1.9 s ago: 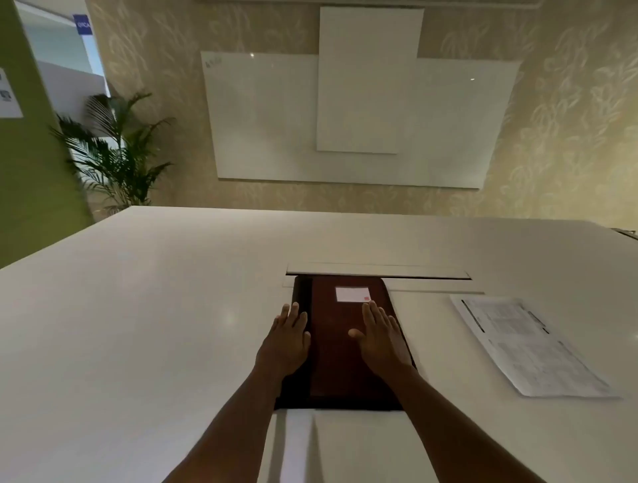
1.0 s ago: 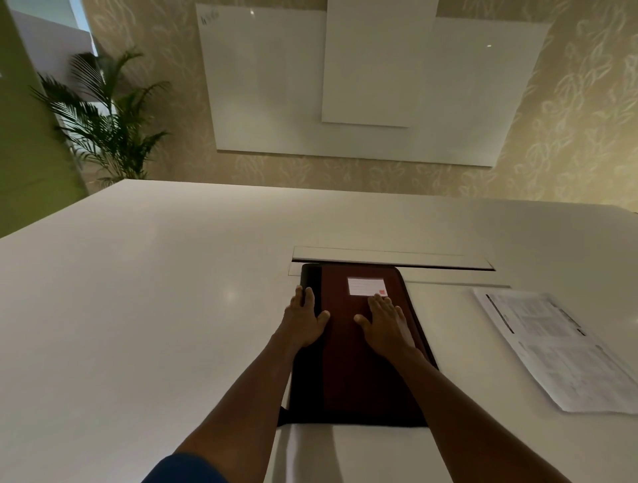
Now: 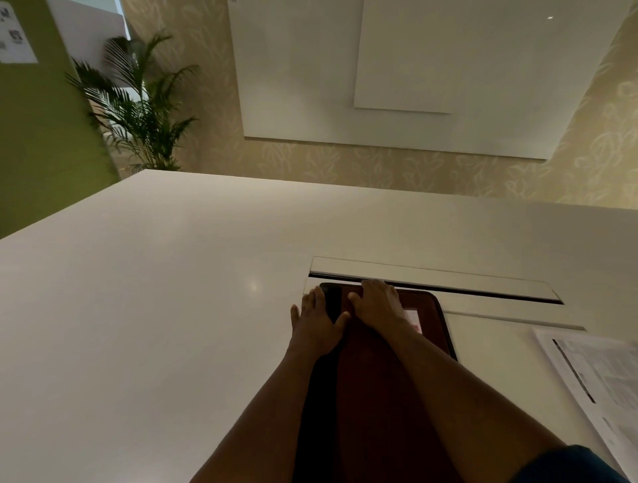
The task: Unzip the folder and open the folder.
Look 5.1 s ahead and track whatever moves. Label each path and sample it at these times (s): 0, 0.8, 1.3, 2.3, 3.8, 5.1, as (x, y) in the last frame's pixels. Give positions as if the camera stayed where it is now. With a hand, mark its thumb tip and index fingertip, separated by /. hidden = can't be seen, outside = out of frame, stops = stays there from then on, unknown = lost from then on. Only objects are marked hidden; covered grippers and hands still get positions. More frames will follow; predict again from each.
maroon and black zip folder: (379, 388) (381, 377) (378, 379) (383, 384) (389, 395) (402, 449)
left hand: (345, 311)/(315, 285) (345, 311)/(316, 284) (346, 311)/(315, 286) (345, 312)/(313, 286) (341, 341)/(310, 311) (313, 443)/(298, 402)
right hand: (350, 291)/(362, 286) (321, 282)/(328, 276) (346, 279)/(354, 277) (446, 301)/(443, 297) (463, 345)/(457, 349) outside

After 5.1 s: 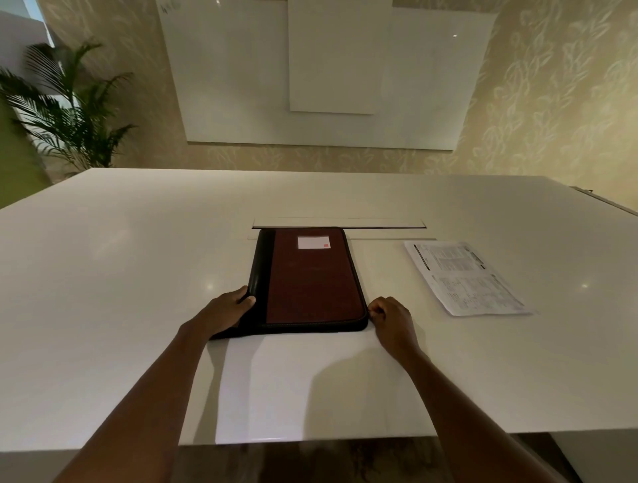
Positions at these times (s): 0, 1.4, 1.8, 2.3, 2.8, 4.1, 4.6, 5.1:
left hand: (254, 298)/(245, 286) (222, 306)/(241, 317) (214, 301)/(241, 317) (212, 301)/(241, 316) (226, 312)/(240, 318) (361, 277)/(340, 259) (360, 272)/(340, 255) (354, 245)/(350, 241)
right hand: (377, 315)/(372, 318) (326, 334)/(321, 343) (288, 335)/(283, 341) (236, 334)/(236, 340) (236, 336)/(236, 343) (369, 277)/(360, 277) (361, 272)/(354, 269) (357, 277)/(353, 269)

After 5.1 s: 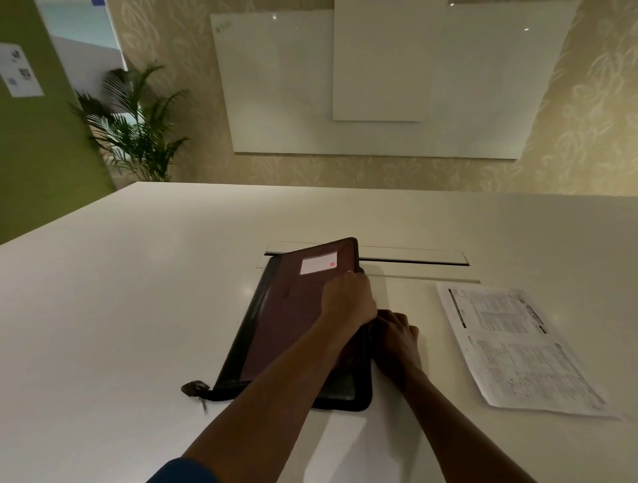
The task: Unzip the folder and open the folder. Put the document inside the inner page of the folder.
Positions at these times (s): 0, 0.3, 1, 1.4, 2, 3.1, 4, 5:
maroon and black zip folder: (297, 321) (304, 316) (271, 320) (254, 323) (252, 328) (249, 327) (233, 323) (233, 323)
printed paper document: (515, 345) (515, 345) (515, 345) (515, 345) (515, 345) (515, 345) (515, 345) (502, 345)
left hand: (360, 295)/(358, 289) (327, 255)/(331, 253) (208, 226)/(205, 205) (163, 256)/(142, 233) (157, 302)/(135, 289) (206, 302)/(205, 295) (422, 322)/(412, 299) (472, 314)/(464, 314)
right hand: (367, 329)/(364, 317) (372, 328)/(363, 311) (353, 324)/(357, 324) (354, 330)/(358, 322) (349, 335)/(346, 323) (357, 333)/(358, 324) (504, 335)/(500, 323) (539, 339)/(544, 329)

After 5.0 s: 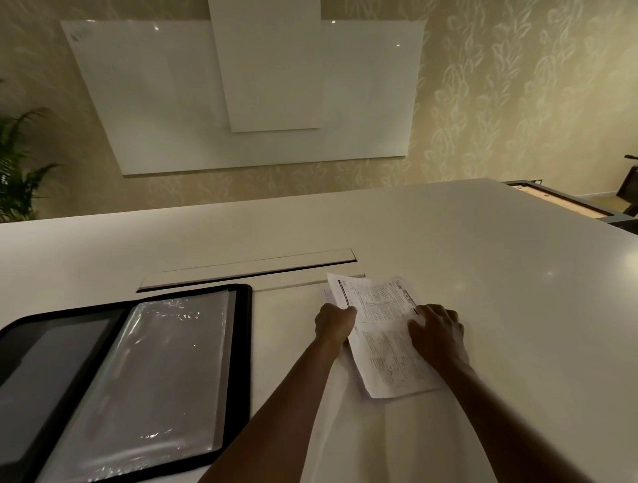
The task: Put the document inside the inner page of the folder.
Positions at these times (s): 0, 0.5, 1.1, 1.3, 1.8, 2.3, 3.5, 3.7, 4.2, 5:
maroon and black zip folder: (100, 383) (100, 383) (100, 383) (100, 383) (100, 383) (100, 383) (100, 383) (100, 383) (100, 383) (92, 394)
printed paper document: (387, 334) (390, 332) (389, 324) (388, 310) (330, 268) (313, 280) (275, 259) (272, 270) (285, 270) (287, 280)
left hand: (352, 312)/(348, 312) (362, 314)/(348, 310) (359, 317)/(361, 307) (355, 301)/(356, 289) (300, 287)/(302, 277) (288, 302)/(288, 292) (264, 292)/(263, 280) (236, 284)/(239, 277) (223, 294)/(235, 302) (256, 336)/(239, 315)
right hand: (413, 321)/(418, 309) (412, 321)/(418, 310) (412, 320)/(419, 309) (408, 301)/(422, 293) (361, 272)/(364, 261) (338, 294)/(338, 286) (298, 304)/(309, 278) (301, 306)/(307, 281) (308, 299)/(313, 283) (312, 304)/(315, 291)

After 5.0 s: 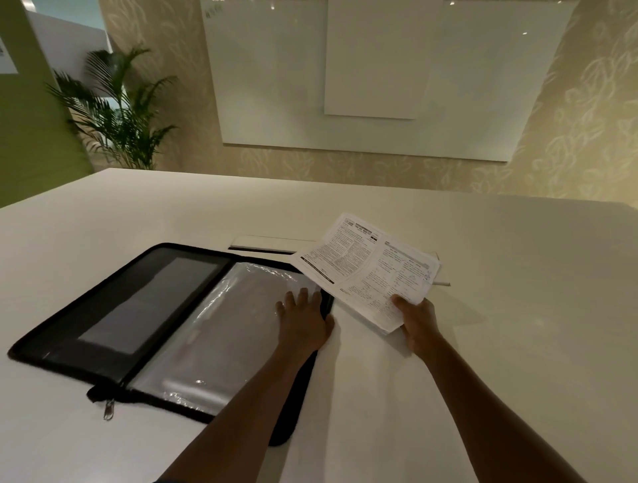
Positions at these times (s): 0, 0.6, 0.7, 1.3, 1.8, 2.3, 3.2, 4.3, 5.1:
maroon and black zip folder: (184, 327) (201, 315) (204, 316) (203, 318) (204, 315) (202, 314) (202, 317) (204, 314) (205, 312)
printed paper document: (367, 270) (367, 284) (365, 287) (375, 282) (374, 275) (359, 277) (350, 288) (348, 299) (345, 294)
left hand: (330, 317)/(316, 293) (300, 370)/(306, 329) (291, 380)/(301, 337) (293, 300)/(275, 284) (280, 300)/(270, 290) (270, 289)/(272, 297) (283, 282)/(275, 288) (279, 281)/(269, 280) (276, 278)/(271, 284)
right hand: (390, 300)/(396, 288) (396, 317)/(399, 302) (396, 319)/(399, 303) (402, 316)/(407, 300) (402, 306)/(405, 289) (395, 295)/(391, 279) (388, 293)/(379, 282) (302, 268)/(307, 265) (285, 273)/(288, 270)

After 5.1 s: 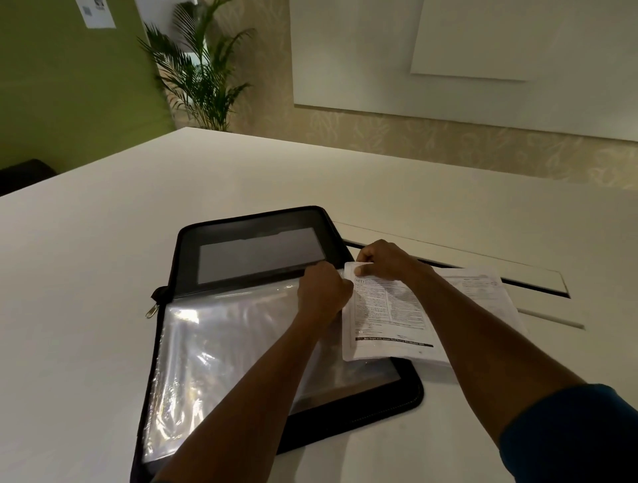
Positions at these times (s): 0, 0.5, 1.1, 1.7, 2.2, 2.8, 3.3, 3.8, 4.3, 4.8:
printed paper document: (429, 314) (430, 302) (425, 310) (420, 311) (408, 308) (406, 307) (366, 312) (359, 313) (333, 321) (327, 323)
left hand: (345, 281)/(339, 288) (342, 270)/(340, 283) (347, 280)/(337, 281) (363, 318)/(345, 282) (367, 322)/(353, 287) (369, 318)/(345, 282) (369, 317)/(345, 282) (357, 310)/(332, 276) stops
right hand: (356, 274)/(359, 270) (345, 280)/(348, 277) (347, 281)/(350, 268) (377, 295)/(382, 282) (459, 300)/(477, 288) (461, 296)/(475, 279) (420, 292)/(430, 273) (424, 293)/(430, 304) (405, 298)/(405, 307) (399, 298)/(399, 301)

